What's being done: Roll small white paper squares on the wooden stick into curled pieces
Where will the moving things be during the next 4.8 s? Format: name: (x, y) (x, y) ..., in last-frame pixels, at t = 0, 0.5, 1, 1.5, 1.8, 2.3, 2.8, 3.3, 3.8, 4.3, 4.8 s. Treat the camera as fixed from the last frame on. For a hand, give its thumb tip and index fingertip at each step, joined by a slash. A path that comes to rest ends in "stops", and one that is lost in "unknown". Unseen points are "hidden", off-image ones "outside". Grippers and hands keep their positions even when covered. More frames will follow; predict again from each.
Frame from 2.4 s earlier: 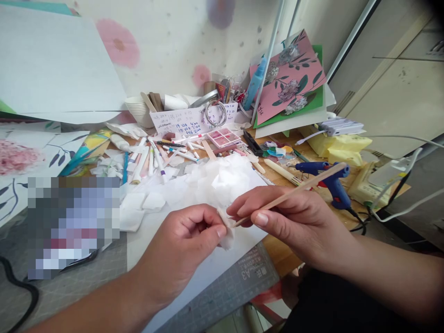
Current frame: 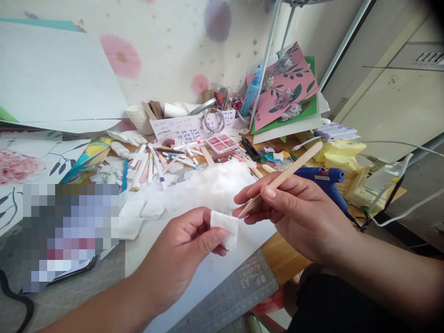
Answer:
flat wooden stick: (281, 179) (283, 183) (278, 188) (277, 183) (293, 167) (276, 187) (281, 190) (281, 193) (283, 196) stops
small white paper square: (225, 229) (225, 230) (223, 225) (222, 222) (209, 208) (223, 227) (223, 236) (225, 239) (227, 245) stops
thin white tissue layer: hidden hidden hidden (228, 219) (241, 200) hidden hidden hidden hidden hidden hidden
left hand: (226, 224)/(227, 241) (228, 227)/(228, 242) (226, 220)/(214, 226) (218, 226)/(216, 240) (205, 212)/(199, 225) (230, 234)/(228, 230) (236, 238)/(227, 245) (236, 243)/(229, 249) (236, 249)/(229, 257) (237, 251)/(228, 262) (237, 253)/(235, 252)
right hand: (261, 192)/(255, 202) (256, 200)/(245, 204) (252, 205)/(244, 211) (251, 198)/(245, 205) (269, 171)/(262, 183) (253, 199)/(245, 207) (257, 205)/(243, 210) (259, 211)/(247, 218) (260, 213)/(244, 220) (262, 217)/(244, 223) (262, 219)/(247, 227)

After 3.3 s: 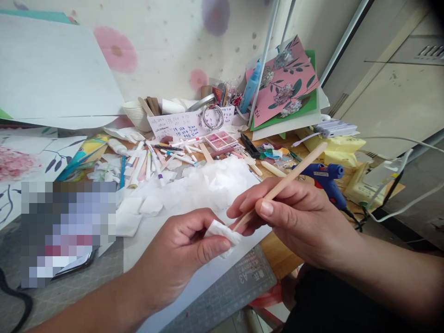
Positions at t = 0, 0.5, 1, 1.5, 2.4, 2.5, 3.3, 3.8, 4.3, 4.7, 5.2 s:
flat wooden stick: (279, 188) (281, 190) (280, 193) (282, 193) (283, 189) (284, 190) (289, 202) (302, 177) (296, 194) (290, 207) (290, 214)
small white paper square: (223, 235) (225, 240) (225, 243) (225, 242) (222, 224) (221, 224) (206, 211) (211, 223) (215, 236) (220, 248) (225, 256)
left hand: (234, 239)/(226, 245) (234, 245)/(227, 252) (234, 247)/(225, 257) (234, 249)/(233, 247) (230, 227)/(204, 234) (230, 226)/(203, 241) (211, 209)/(207, 223) (220, 216)/(220, 226) (230, 236)/(227, 241) (237, 252)/(236, 257) (241, 262)/(235, 268)
right hand: (256, 206)/(245, 213) (257, 208)/(241, 216) (260, 211)/(241, 218) (259, 214)/(243, 222) (249, 214)/(239, 224) (246, 215)/(238, 225) (250, 227)/(245, 238) (266, 197)/(258, 193) (253, 223)/(242, 225) (247, 235)/(241, 238) (242, 246)/(235, 246)

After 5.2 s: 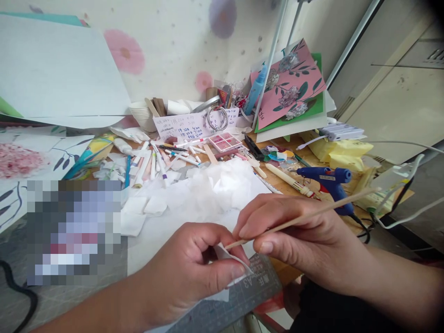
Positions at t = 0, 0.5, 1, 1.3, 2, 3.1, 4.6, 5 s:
small white paper square: (230, 259) (231, 260) (232, 260) (233, 260) (234, 261) (232, 259) (232, 262) (219, 249)
left hand: (248, 266)/(241, 272) (247, 272)/(239, 278) (248, 271)/(245, 273) (247, 271)/(245, 274) (250, 271)/(248, 276) (245, 267)/(246, 273) (244, 269)/(247, 277) (235, 249)/(228, 222)
right hand: (250, 250)/(244, 249) (246, 245)/(243, 247) (248, 250)/(244, 252) (248, 246)/(245, 253) (247, 248)/(249, 259) (245, 256)/(237, 259) (242, 258)/(237, 262) (251, 240)/(242, 243)

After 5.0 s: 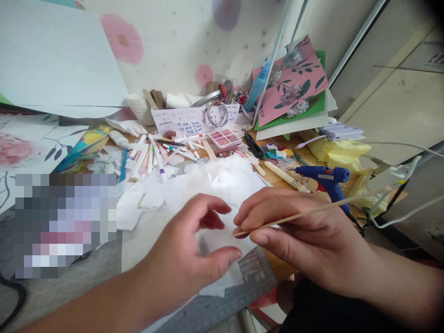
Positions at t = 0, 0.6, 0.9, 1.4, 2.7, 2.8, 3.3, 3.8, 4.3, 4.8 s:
flat wooden stick: (305, 214) (292, 201) (293, 202) (333, 211) (344, 218) (343, 219) (344, 224) (343, 222) (335, 224) (307, 181)
small white paper square: (216, 245) (219, 270) (220, 252) (222, 236) (227, 251) (227, 251) (229, 252) (234, 238) (230, 235) (229, 226)
left hand: (232, 246)/(226, 218) (222, 281)/(225, 260) (229, 251)/(227, 258) (242, 243)/(235, 251) (243, 248)/(243, 267) (242, 249)/(242, 267) (242, 251)/(241, 259) (227, 237)/(222, 223) (227, 233)/(225, 241) (219, 224)/(216, 234)
right hand: (250, 237)/(241, 240) (250, 230)/(247, 235) (254, 233)/(251, 236) (265, 242)/(260, 241) (267, 250)/(256, 245) (268, 250)/(256, 245) (263, 252)/(253, 250) (262, 241)/(252, 241) (250, 240)/(242, 242) (262, 205)/(257, 203)

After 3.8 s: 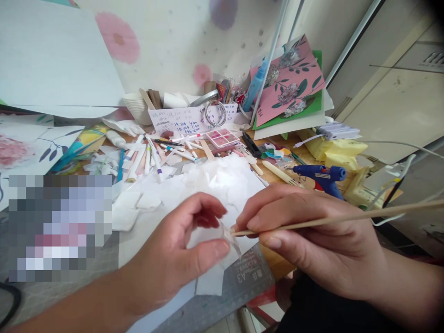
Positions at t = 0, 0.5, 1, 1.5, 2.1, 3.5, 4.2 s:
flat wooden stick: (336, 219) (329, 222) (302, 180) (315, 155) (292, 190) (280, 171) (294, 167)
small white paper square: (230, 237) (226, 234) (225, 225) (245, 192) (225, 222) (219, 209) (231, 207)
thin white tissue layer: hidden hidden (220, 225) (204, 193) hidden hidden hidden
left hand: (223, 237)/(219, 222) (224, 232)/(222, 240) (216, 223)/(212, 233) (192, 195)/(189, 204) (220, 216)/(222, 229) (209, 211)/(200, 221) (201, 195)/(197, 181)
right hand: (257, 240)/(248, 239) (246, 239)/(238, 241) (258, 204)/(253, 202) (279, 166)/(277, 170) (242, 210)/(236, 213) (244, 189)/(241, 187) (261, 183)/(258, 183)

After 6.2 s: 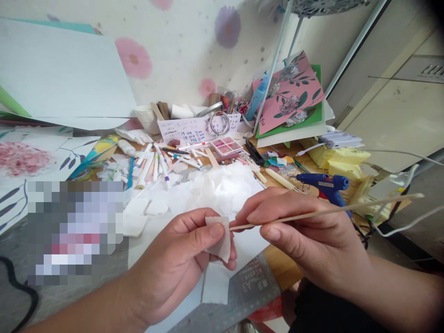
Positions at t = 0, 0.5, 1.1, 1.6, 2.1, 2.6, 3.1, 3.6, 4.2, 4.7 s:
flat wooden stick: (325, 213) (325, 217) (328, 220) (301, 233) (280, 184) (276, 162) (295, 158) (305, 196) (298, 198) (309, 210)
small white paper square: (219, 237) (218, 237) (225, 238) (229, 228) (221, 216) (211, 201) hidden hidden hidden hidden
small white paper square: (216, 285) (216, 285) (216, 285) (216, 285) (216, 285) (216, 285) (216, 285) (229, 268) (230, 236) (229, 236)
left hand: (227, 224)/(227, 247) (229, 223)/(227, 243) (236, 228)/(236, 235) (238, 241)/(229, 248) (218, 216)/(218, 230) (207, 203)/(204, 219) (223, 232)/(217, 223) (234, 259)/(222, 264) (236, 237)/(232, 220) (234, 231)/(227, 224)
right hand: (257, 232)/(245, 227) (257, 238)/(245, 235) (250, 232)/(243, 232) (242, 238)/(231, 240) (244, 198)/(241, 200) (246, 171)/(245, 175) (264, 167)/(262, 168) (257, 213)/(254, 219) (261, 226)/(253, 228) (258, 234)/(253, 238)

